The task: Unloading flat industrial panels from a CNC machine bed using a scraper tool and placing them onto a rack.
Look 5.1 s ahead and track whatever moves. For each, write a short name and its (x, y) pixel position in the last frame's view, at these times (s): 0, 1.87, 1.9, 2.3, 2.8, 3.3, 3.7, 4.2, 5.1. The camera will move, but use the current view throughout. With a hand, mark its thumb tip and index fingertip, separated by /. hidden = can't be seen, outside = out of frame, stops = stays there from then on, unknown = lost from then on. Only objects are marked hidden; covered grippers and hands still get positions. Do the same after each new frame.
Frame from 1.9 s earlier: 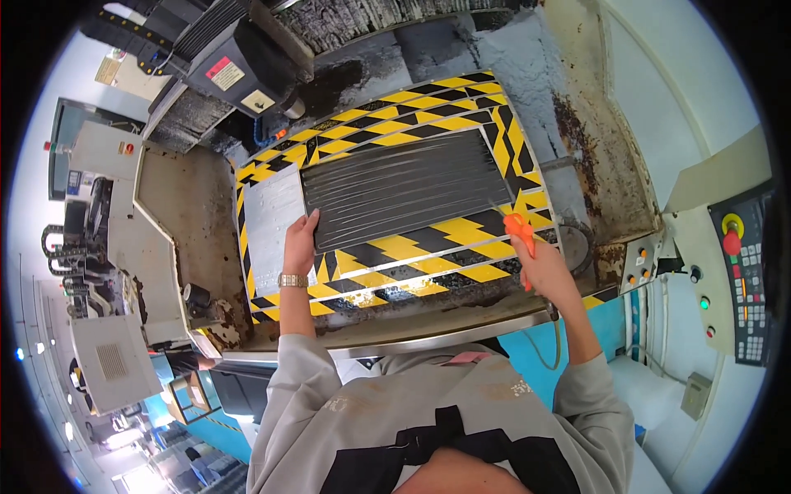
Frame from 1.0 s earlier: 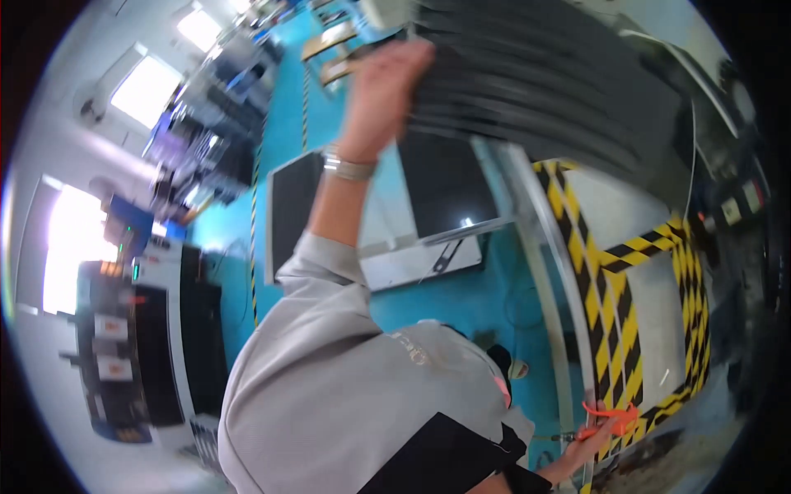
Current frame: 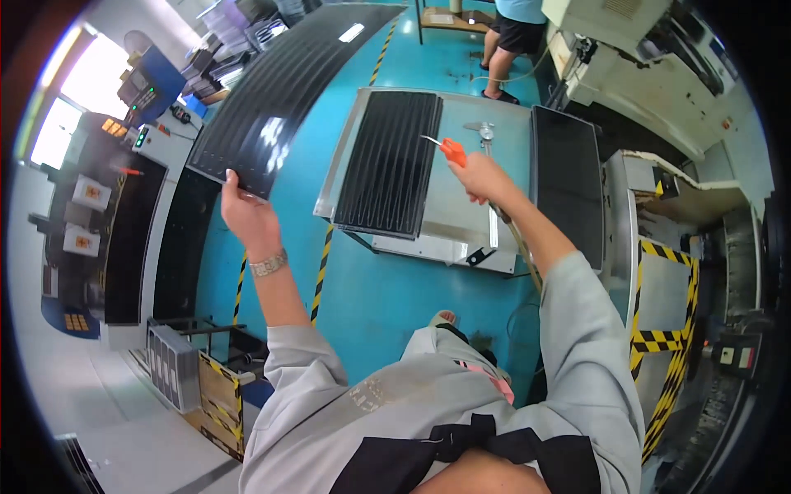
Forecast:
grooved black panel: (290, 84) (301, 149) (312, 148) (376, 154) (430, 161) (430, 161) hidden hidden hidden
orange air blow gun: (454, 152) (458, 245) (460, 255) (539, 336) (615, 351) (632, 447) (636, 421) (608, 482) (601, 483)
left hand: (231, 173)/(240, 161) (253, 227)/(265, 220) (264, 222)/(275, 217) (351, 220)/(362, 227) (521, 191)/(521, 205) (655, 314)/(657, 304) (638, 353)/(642, 353) (627, 363)/(633, 360) (624, 350)/(632, 355)
right hand: (448, 165)/(466, 185) (453, 256)/(472, 270) (454, 267)/(469, 283) (534, 343)/(528, 346) (612, 364)/(603, 362) (627, 446)/(620, 452) (634, 424)/(625, 437) (607, 481)/(597, 493) (603, 475)/(588, 485)

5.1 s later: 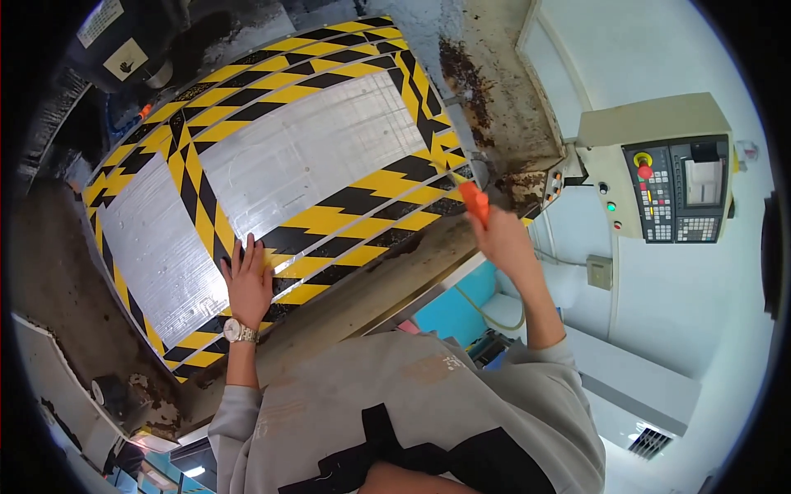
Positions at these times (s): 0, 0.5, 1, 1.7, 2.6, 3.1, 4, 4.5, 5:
orange air blow gun: (473, 199) (472, 191) (296, 210) (400, 130) (437, 159) (416, 146) (454, 171) (336, 245) (360, 213)
left hand: (266, 270)/(258, 242) (260, 269)/(250, 243) (259, 253)/(246, 233) (262, 246)/(249, 233) (267, 250)/(250, 231) (274, 253)/(248, 232) (230, 173)/(210, 150) (239, 224)/(228, 204) (286, 273)/(272, 265)
right hand: (462, 218)/(480, 228) (459, 211)/(476, 221) (296, 234)/(319, 234) (389, 145)/(406, 155) (431, 172)/(450, 180) (401, 160)/(412, 174) (449, 181)/(462, 190) (348, 253)/(364, 254) (363, 224)/(371, 229)

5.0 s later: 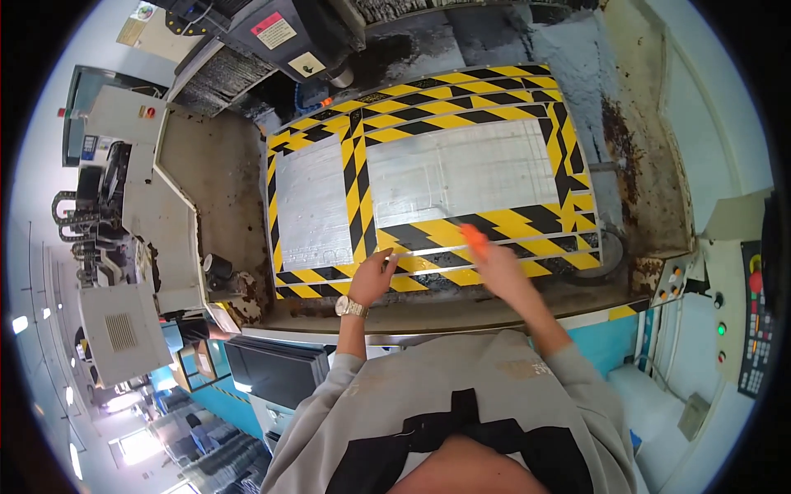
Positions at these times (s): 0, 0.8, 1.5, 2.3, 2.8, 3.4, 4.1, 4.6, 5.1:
orange air blow gun: (475, 240) (578, 201) (563, 201) (436, 167) (533, 232) (524, 235) (454, 182) (559, 166) (436, 213)
left hand: (396, 261)/(391, 250) (418, 294)/(425, 284) (357, 315)/(366, 304) (335, 314)/(349, 307) (342, 322)/(356, 318) (359, 308)/(371, 305) (317, 319)/(335, 316) (316, 329)/(333, 325) (293, 340)/(316, 333)
right hand: (472, 249)/(481, 257) (572, 210)/(583, 223) (556, 209)/(570, 219) (431, 174)/(450, 192) (522, 239)/(532, 256) (519, 245)/(530, 250) (444, 187)/(462, 210) (541, 167)/(551, 192) (427, 229)/(442, 244)

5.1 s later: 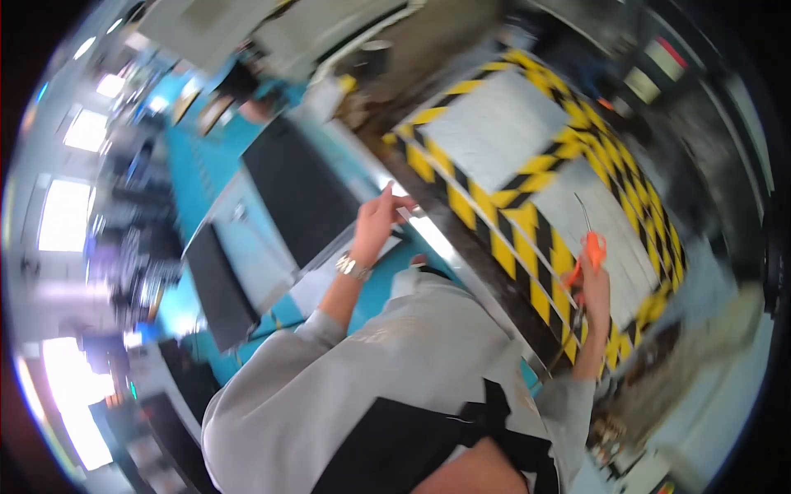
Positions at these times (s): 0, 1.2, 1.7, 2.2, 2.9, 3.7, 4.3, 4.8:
orange air blow gun: (595, 249) (350, 186) (372, 238) (441, 269) (607, 353) (577, 424) (558, 380) hidden
left hand: (388, 186)/(407, 204) (318, 232)/(284, 249) (292, 223)/(281, 230) (334, 195)/(344, 203) (354, 224)/(356, 213) (355, 223)/(356, 213) (296, 235)/(287, 228) (313, 271)/(304, 274)
right hand: (580, 250)/(569, 267) (363, 198)/(389, 199) (376, 250)/(396, 252) (435, 283)/(448, 290) (595, 349)/(590, 350) (575, 413)/(577, 415) (570, 289)/(576, 278) (359, 230)/(365, 211)

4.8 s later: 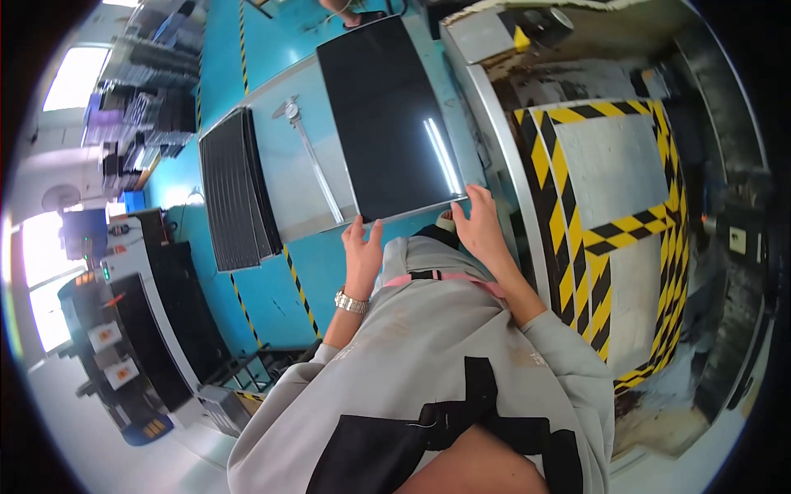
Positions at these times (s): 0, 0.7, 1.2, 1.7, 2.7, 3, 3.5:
smooth glossy black panel: (387, 115) (388, 115) (406, 117) (437, 166) (641, 306) stops
left hand: (378, 223)/(359, 217) (362, 216)/(359, 218) (374, 218)/(377, 211) (247, 125)/(275, 100) (630, 230)/(626, 226) (623, 236)/(622, 231) (614, 243)/(633, 233)
right hand: (455, 204)/(468, 185) (471, 198)/(471, 189) (453, 185)/(446, 194) (583, 244)/(573, 240) (628, 360)/(628, 369) (622, 361)/(628, 369) (619, 360)/(627, 369)

